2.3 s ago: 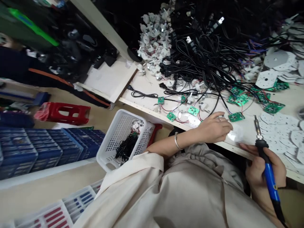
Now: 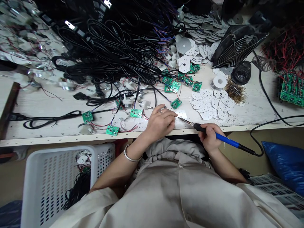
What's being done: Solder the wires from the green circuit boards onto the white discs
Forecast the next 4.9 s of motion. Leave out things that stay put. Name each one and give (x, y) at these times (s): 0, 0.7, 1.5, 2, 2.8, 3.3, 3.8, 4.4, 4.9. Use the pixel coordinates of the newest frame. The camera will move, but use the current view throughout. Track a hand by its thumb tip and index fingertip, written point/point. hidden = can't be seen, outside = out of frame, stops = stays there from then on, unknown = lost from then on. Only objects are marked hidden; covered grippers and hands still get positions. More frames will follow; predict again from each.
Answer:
blue soldering iron: (210, 133) (217, 107) (214, 106) (196, 117) (211, 122) (223, 126) (260, 119) (256, 117) (229, 128)
white disc: hidden hidden (199, 102) (185, 117) (183, 116) stops
green circuit board with wires: hidden (130, 111) (142, 125) stops
left hand: (173, 119)/(174, 123) (156, 122)/(160, 120) (174, 110)/(173, 104) (177, 109)/(180, 95) (175, 114)/(180, 110) (173, 116)/(172, 116) (172, 117)/(172, 118) (173, 116)/(174, 117) (176, 114)/(176, 117)
right hand: (208, 126)/(200, 127) (206, 109)/(211, 98) (200, 110)/(207, 96) (192, 120)/(189, 109) unknown

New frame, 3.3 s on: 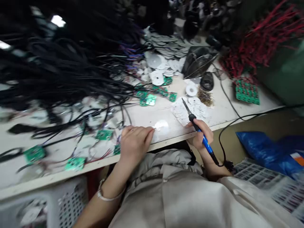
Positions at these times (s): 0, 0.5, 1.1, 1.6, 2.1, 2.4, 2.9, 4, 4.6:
blue soldering iron: (199, 132) (227, 119) (224, 117) (205, 132) (189, 137) (187, 137) (187, 137) (174, 138) (174, 138)
right hand: (198, 131)/(193, 121) (228, 112)/(222, 113) (222, 109)/(218, 110) (202, 126)/(197, 125) (182, 133)/(178, 134) (180, 133)/(176, 134) (180, 132)/(176, 134) (167, 137)/(162, 131) (166, 137)/(162, 132)

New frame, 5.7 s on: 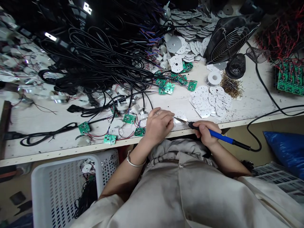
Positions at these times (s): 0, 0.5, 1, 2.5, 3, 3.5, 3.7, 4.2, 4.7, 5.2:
blue soldering iron: (205, 130) (207, 130) (193, 128) hidden hidden (191, 131) (188, 130) (189, 129) (197, 131) (206, 132)
small white motor with wires: hidden hidden hidden hidden (34, 107) (126, 102) (131, 104) (143, 107) (151, 109) (151, 109)
left hand: (172, 118)/(173, 121) (171, 118)/(173, 122) (175, 122)/(175, 123) (65, 107)/(68, 109) outside/(4, 105) (103, 83)/(113, 87) (144, 97)/(145, 100) (172, 119)/(173, 122) stops
right hand: (199, 125)/(192, 126) (202, 125)/(195, 125) (185, 128)/(183, 119) unknown

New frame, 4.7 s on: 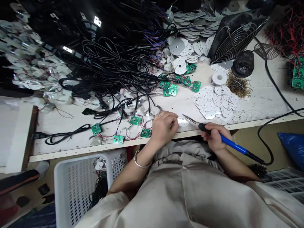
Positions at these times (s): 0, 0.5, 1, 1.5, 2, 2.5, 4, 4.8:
blue soldering iron: (202, 132) (211, 134) (209, 134) (213, 134) (211, 133) (209, 132) (215, 109) (204, 116)
small white motor with wires: (156, 111) (156, 110) (156, 110) (156, 111) (161, 106) (162, 108) stops
left hand: (176, 121)/(176, 124) (175, 121)/(177, 124) (175, 121)/(177, 124) (175, 121)/(177, 124) (176, 120)/(177, 123) (175, 121)/(178, 124) (175, 122)/(175, 120) (167, 126)/(166, 123)

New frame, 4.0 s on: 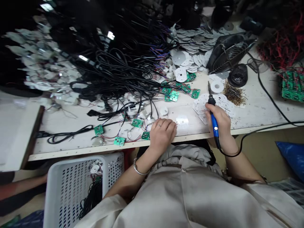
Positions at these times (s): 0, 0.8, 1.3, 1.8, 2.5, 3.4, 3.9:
blue soldering iron: (213, 115) (204, 121) (200, 106) (197, 104) (192, 126) (205, 132) (207, 135)
white disc: hidden (193, 106) hidden hidden (180, 124) (183, 121) (183, 121)
left hand: (176, 126)/(176, 124) (168, 129)/(167, 126) (179, 100)/(173, 98) (176, 106)/(172, 103) (176, 117)/(179, 113) (176, 122)/(177, 123) (176, 122)/(177, 123)
right hand: (206, 114)/(205, 106) (200, 118)/(199, 112) (195, 107)/(195, 97) (191, 107)/(192, 95) (184, 127)/(185, 118) (199, 136)/(195, 124) (202, 129)/(195, 128)

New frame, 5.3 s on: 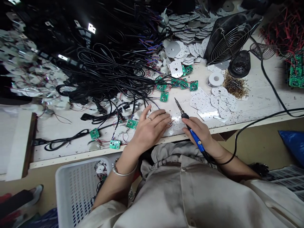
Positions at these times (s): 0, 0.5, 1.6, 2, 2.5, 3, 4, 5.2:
blue soldering iron: (191, 130) (191, 130) (203, 133) (203, 133) (204, 133) (209, 131) (193, 129) (193, 130)
left hand: (168, 125)/(174, 122) (172, 121)/(174, 121) (171, 120)/(174, 122) (171, 120)/(174, 122) (171, 120)/(174, 122) (171, 120)/(174, 123) (95, 114)/(97, 110) (76, 134)/(78, 135)
right hand: (184, 129)/(181, 119) (184, 129)/(181, 119) (196, 127)/(190, 128) (197, 126)/(189, 128) (197, 127)/(190, 128) (203, 125)/(196, 122) (187, 130)/(185, 120) (186, 129)/(183, 122)

